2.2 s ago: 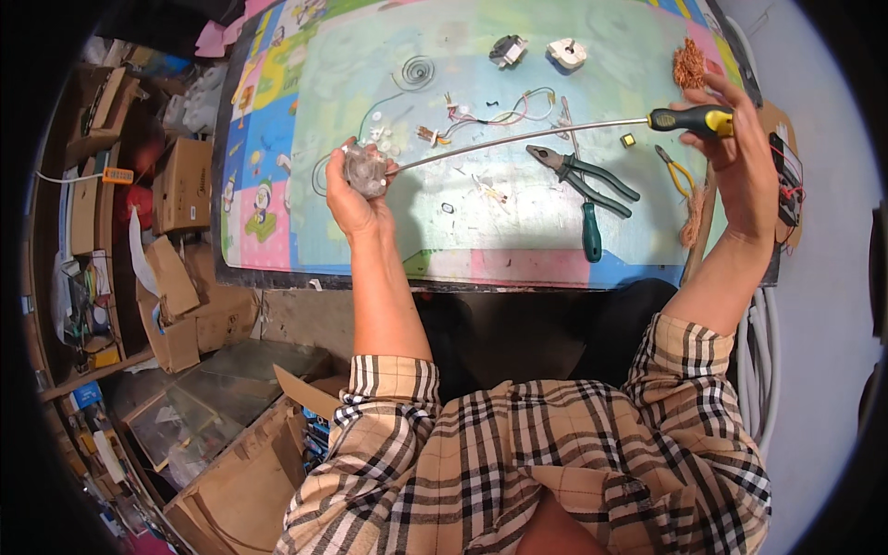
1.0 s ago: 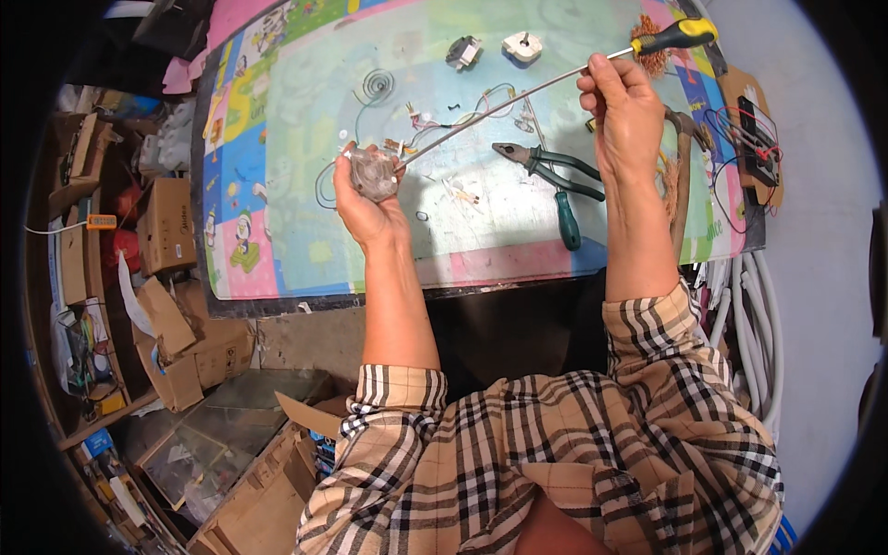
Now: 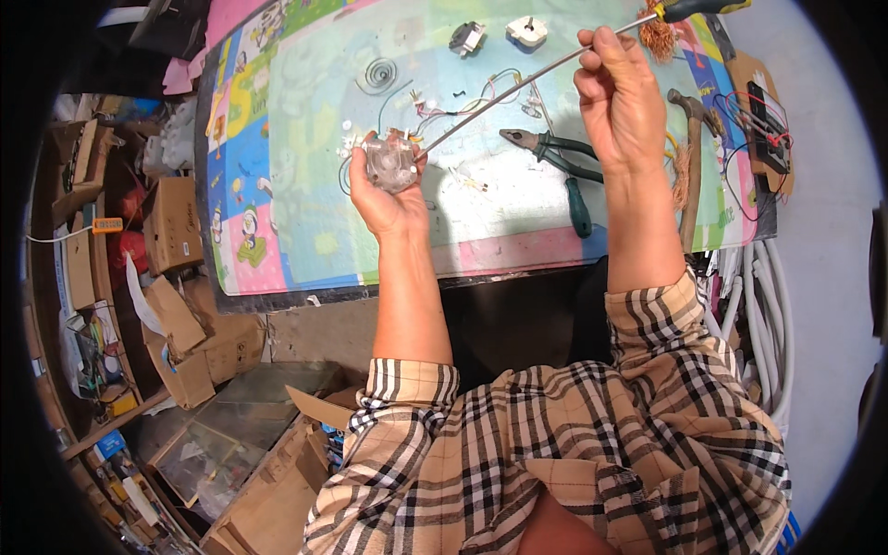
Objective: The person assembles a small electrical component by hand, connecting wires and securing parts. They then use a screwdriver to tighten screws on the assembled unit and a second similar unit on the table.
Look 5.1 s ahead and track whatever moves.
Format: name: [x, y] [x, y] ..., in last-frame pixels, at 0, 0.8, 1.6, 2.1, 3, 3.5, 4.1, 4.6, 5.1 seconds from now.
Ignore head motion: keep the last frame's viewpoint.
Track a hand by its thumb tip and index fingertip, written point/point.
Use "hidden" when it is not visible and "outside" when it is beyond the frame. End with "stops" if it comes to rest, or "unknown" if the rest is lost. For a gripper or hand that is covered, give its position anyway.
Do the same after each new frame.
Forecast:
clear plastic timer unit with wires: [391, 162] [391, 162] [385, 163] [397, 148] [383, 162] [396, 157] [416, 159] [423, 170] [411, 166]
long screwdriver with black and yellow handle: [583, 51] [574, 53] [600, 47] [591, 52] [610, 54] [574, 64] [603, 48] [595, 67] [566, 88]
left hand: [352, 152]/[373, 133] [355, 153]/[376, 134] [349, 155]/[368, 136] [411, 135]/[387, 117] [348, 151]/[379, 131] [358, 145]/[385, 128] [388, 138]/[406, 135] [404, 146]/[426, 146] [389, 142]/[402, 145]
right hand: [612, 38]/[604, 37] [606, 35]/[584, 16] [616, 36]/[565, 22] [611, 36]/[574, 31] [646, 37]/[607, 27] [625, 41]/[575, 34] [600, 35]/[563, 37] [698, 33]/[664, 13] [742, 50]/[735, 40]

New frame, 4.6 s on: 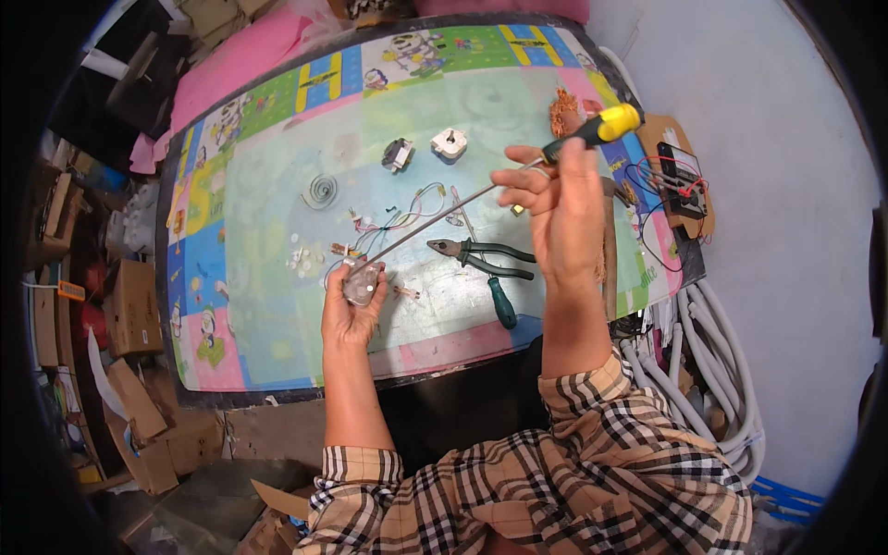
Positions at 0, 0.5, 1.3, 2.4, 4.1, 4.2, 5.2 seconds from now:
clear plastic timer unit with wires: [361, 283] [350, 280] [303, 290] [297, 293] [297, 283] [298, 283] [326, 271]
long screwdriver with black and yellow handle: [493, 187] [478, 203] [446, 238] [432, 241] [418, 224] [419, 225] [464, 151]
left hand: [343, 263]/[362, 261] [331, 259]/[341, 261] [279, 275]/[289, 260] [275, 280]/[287, 265] [266, 285]/[290, 254] [266, 285]/[291, 254] [305, 259]/[318, 246]
right hand: [579, 137]/[555, 119] [625, 136]/[623, 124] [620, 174]/[602, 158] [591, 168]/[580, 174] [547, 151]/[548, 157] [550, 149]/[551, 155] [581, 151]/[578, 163]

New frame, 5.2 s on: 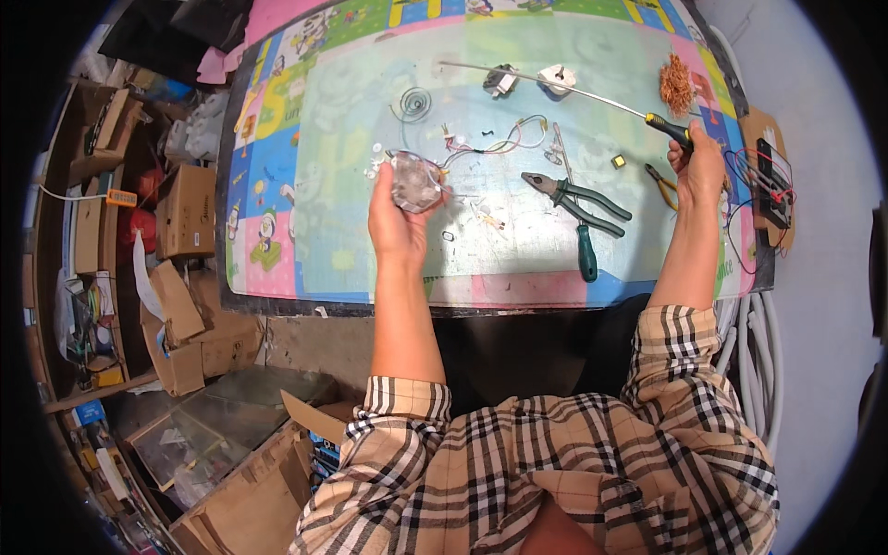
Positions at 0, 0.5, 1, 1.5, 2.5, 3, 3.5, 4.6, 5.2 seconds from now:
clear plastic timer unit with wires: [415, 182] [416, 184] [465, 184] [484, 177] [486, 179] [491, 177] [483, 173] [488, 172] [476, 189]
long screwdriver with black and yellow handle: [576, 90] [611, 108] [603, 120] stops
left hand: [395, 165]/[410, 155] [381, 168]/[429, 149] [424, 163]/[461, 146] [485, 194]/[479, 160] [485, 196]/[470, 166] [470, 189]/[473, 165] [468, 184]/[469, 162] [415, 175]/[415, 169] [476, 181]/[473, 175]
right hand: [694, 121]/[688, 132] [673, 154]/[667, 159] [526, 172]/[534, 136] [489, 213]/[495, 159] [485, 213]/[499, 166] [486, 205]/[498, 155] [496, 196]/[498, 135] [502, 195]/[503, 142] [499, 208]/[489, 156]

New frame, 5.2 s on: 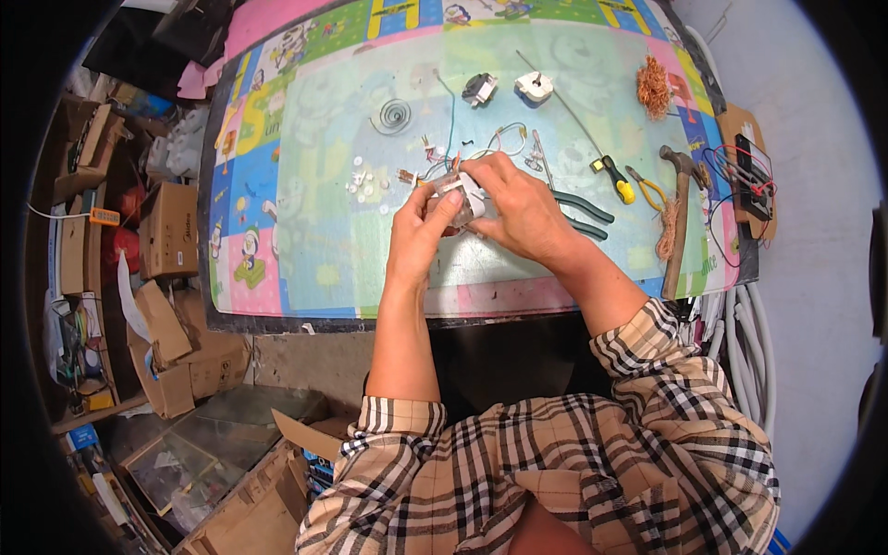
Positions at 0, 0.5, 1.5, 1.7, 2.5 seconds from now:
clear plastic timer unit with wires: [457, 200] [434, 196] [445, 199] [451, 205] [469, 220]
left hand: [456, 193]/[452, 186] [399, 178]/[438, 187] [417, 193]/[436, 178] [436, 198]/[446, 192] [445, 184]/[458, 207]
right hand: [480, 217]/[468, 166] [468, 218]/[465, 170] [450, 227]/[457, 172] [451, 223]/[460, 181] [461, 179]/[464, 195]

